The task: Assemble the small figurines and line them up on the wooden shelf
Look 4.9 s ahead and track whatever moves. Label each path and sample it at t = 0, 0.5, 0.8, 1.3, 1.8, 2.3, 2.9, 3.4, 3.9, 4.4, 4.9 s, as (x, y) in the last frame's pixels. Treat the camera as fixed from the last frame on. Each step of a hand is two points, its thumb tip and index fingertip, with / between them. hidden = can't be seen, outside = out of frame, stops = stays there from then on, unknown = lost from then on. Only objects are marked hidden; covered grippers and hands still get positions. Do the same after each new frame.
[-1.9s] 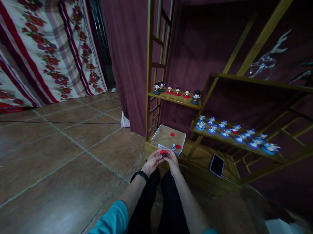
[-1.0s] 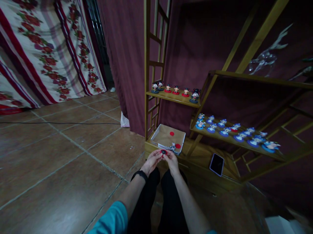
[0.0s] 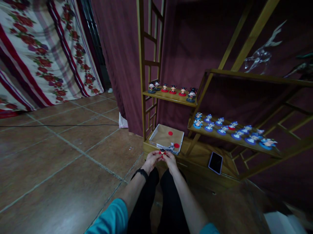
small black-haired figurine with red base: (162, 153) (162, 153) (162, 154) (161, 153) (161, 153) (162, 156) (162, 154) (163, 115) (164, 88) (162, 89) (161, 88)
left hand: (163, 155)/(162, 153) (163, 155)/(162, 153) (162, 155)/(161, 153) (162, 155)/(160, 153) (160, 156)/(161, 152) (160, 160)/(162, 155) (157, 155)/(159, 153) (150, 150)/(152, 148) stops
right hand: (163, 154)/(162, 151) (162, 154)/(161, 152) (163, 155)/(162, 152) (161, 154)/(161, 152) (160, 158)/(160, 152) (160, 162)/(160, 155) (159, 159)/(160, 153) (159, 120)/(162, 113) (161, 93)/(164, 91) (157, 94)/(161, 94) (157, 95)/(161, 95)

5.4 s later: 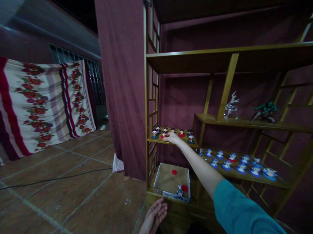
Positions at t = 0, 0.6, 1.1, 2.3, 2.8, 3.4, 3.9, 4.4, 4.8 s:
small black-haired figurine with red base: (164, 135) (165, 135) (165, 135) (165, 134) (164, 134) (167, 134) (172, 187) (171, 200) (173, 204)
left hand: (160, 206)/(163, 200) (164, 207)/(164, 204) (167, 228)/outside (162, 230)/(167, 225) (160, 230)/(166, 223) (159, 231)/(164, 221) (164, 198)/(166, 200) (171, 201)/(172, 199) (172, 209)/(171, 200)
right hand: (163, 140)/(166, 140) (163, 140)/(166, 140) (163, 140)/(167, 140) (164, 138)/(166, 135) (163, 138)/(166, 135) (164, 138)/(167, 135) (171, 195)/(173, 185) (170, 209)/(169, 200) (171, 210)/(171, 200)

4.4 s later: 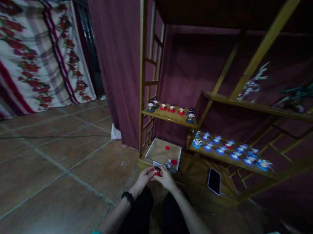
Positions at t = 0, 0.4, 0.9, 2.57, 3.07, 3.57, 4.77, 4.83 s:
right hand: (155, 178)/(155, 170) (156, 179)/(157, 170) (155, 177)/(155, 169) (154, 171)/(155, 171) (155, 171)/(156, 171) (156, 170)/(158, 170) stops

